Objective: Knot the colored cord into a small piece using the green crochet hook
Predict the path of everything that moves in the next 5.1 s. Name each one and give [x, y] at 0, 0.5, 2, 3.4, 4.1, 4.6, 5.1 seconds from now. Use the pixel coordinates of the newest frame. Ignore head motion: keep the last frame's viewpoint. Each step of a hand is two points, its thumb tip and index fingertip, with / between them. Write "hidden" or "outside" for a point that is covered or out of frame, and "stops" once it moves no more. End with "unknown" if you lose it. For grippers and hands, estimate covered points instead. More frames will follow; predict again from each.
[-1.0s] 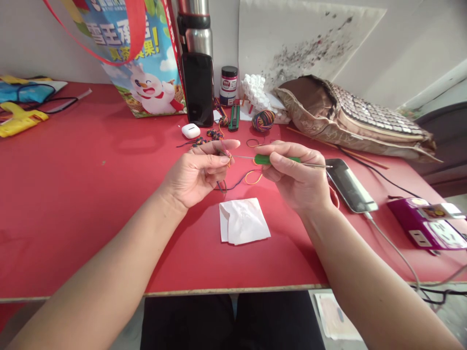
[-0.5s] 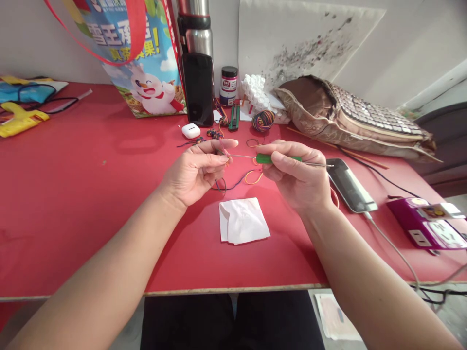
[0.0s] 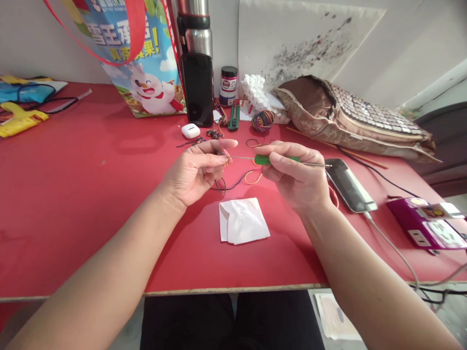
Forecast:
green crochet hook: [276, 159] [277, 159] [275, 161] [275, 160] [271, 158] [264, 158] [262, 157]
multicolored cord piece: [228, 161] [227, 161] [227, 161] [228, 160] [229, 157] [227, 152] [227, 152]
left hand: [227, 161]/[235, 144] [228, 161]/[235, 145] [229, 163]/[235, 146] [231, 163]/[236, 147] [232, 157]/[235, 144] [228, 153]/[230, 136] [230, 153]/[233, 137]
right hand: [264, 155]/[268, 154] [266, 156]/[267, 153] [264, 155]/[264, 153] [264, 155]/[262, 151] [261, 154]/[256, 148] [256, 154]/[252, 145] [253, 156]/[249, 145]

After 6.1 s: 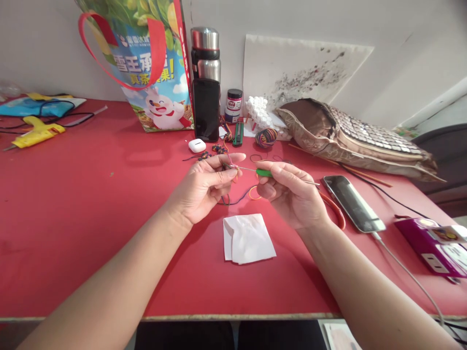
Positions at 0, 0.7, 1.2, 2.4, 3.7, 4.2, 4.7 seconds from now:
multicolored cord piece: [236, 171] [235, 173] [234, 174] [230, 179] [243, 169] stops
left hand: [243, 173]/[245, 158] [240, 174]/[245, 160] [238, 174]/[244, 161] [228, 177]/[243, 165] [247, 170]/[250, 164] [248, 172]/[244, 166] [244, 171]/[242, 159]

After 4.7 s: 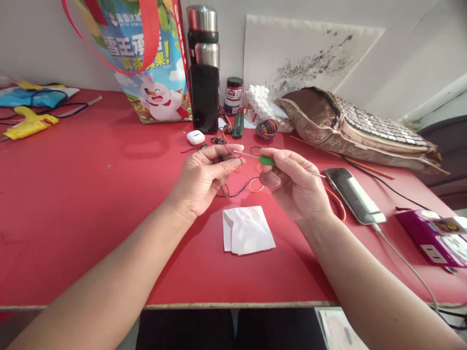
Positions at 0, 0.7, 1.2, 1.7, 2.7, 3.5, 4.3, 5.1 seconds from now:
green crochet hook: [278, 164] [281, 165] [283, 164] [281, 165] [281, 166] [256, 175] [236, 177] [242, 174]
multicolored cord piece: [240, 161] [235, 155] [235, 154] [236, 157] [236, 158] [227, 169] [225, 163] [220, 158]
left hand: [243, 161]/[241, 149] [236, 157]/[232, 146] [235, 158]/[233, 144] [238, 159]/[235, 143] [238, 160]/[236, 144] [235, 168]/[235, 162] [226, 163]/[230, 163] [225, 156]/[224, 147]
right hand: [272, 152]/[265, 154] [275, 155]/[269, 154] [275, 154]/[270, 153] [274, 154]/[268, 153] [271, 156]/[266, 155] [246, 172]/[237, 166] [239, 166]/[235, 143] [243, 174]/[246, 176]

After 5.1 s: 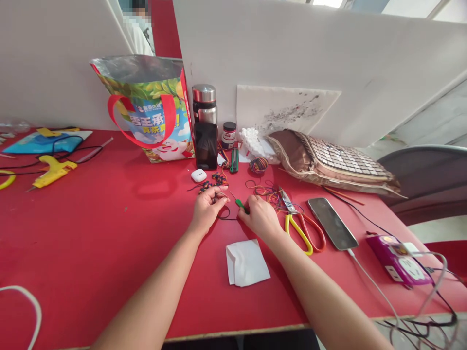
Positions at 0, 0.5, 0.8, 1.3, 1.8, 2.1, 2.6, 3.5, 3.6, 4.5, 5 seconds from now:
green crochet hook: [243, 207] [250, 203] [253, 198] [256, 195] [250, 202] [250, 205] [250, 204] stops
right hand: [244, 208]/[246, 209] [248, 205]/[246, 201] [254, 195]/[247, 193] [250, 192]/[255, 197] [247, 195]/[239, 194] [241, 202]/[236, 199] [242, 200]/[237, 197] [240, 200]/[237, 197] [241, 199]/[238, 196] [245, 197]/[242, 193] [244, 197]/[240, 194]

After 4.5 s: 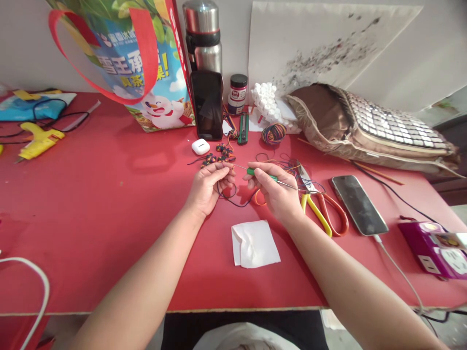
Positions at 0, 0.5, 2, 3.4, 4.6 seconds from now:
green crochet hook: [262, 175] [261, 176] [264, 175] [265, 175] [255, 189]
left hand: [235, 169]/[232, 167] [239, 170]/[232, 172] [232, 165]/[234, 156] [241, 176]/[239, 160] [238, 175]/[234, 161]
right hand: [254, 171]/[250, 167] [253, 171]/[248, 167] [256, 173]/[250, 167] [259, 171]/[253, 166] [245, 187]/[232, 179]

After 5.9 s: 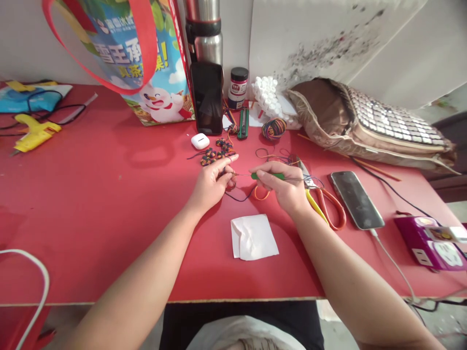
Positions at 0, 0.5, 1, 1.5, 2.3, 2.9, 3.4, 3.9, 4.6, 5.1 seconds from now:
green crochet hook: [268, 176] [265, 173] [265, 171] [263, 171] [259, 172] [250, 180] [250, 179] [249, 175] [236, 171] [247, 182]
multicolored cord piece: [233, 174] [237, 175] [237, 170] [236, 169] [235, 169] [233, 170] [233, 171] [231, 169] [220, 166] [231, 171]
left hand: [235, 176]/[242, 157] [242, 173]/[247, 157] [243, 166]/[242, 154] [241, 167]/[242, 149] [239, 167]/[235, 151] [236, 165]/[232, 149] [240, 168]/[236, 148] [236, 163]/[231, 152] [226, 158]/[220, 149] [238, 167]/[232, 154]
right hand: [257, 173]/[251, 174] [257, 167]/[252, 167] [257, 165]/[251, 164] [256, 164]/[250, 163] [250, 168]/[245, 164] [239, 178]/[231, 168] [240, 178]/[234, 168] [244, 172]/[236, 162] [231, 191]/[234, 202] [241, 181]/[231, 170]

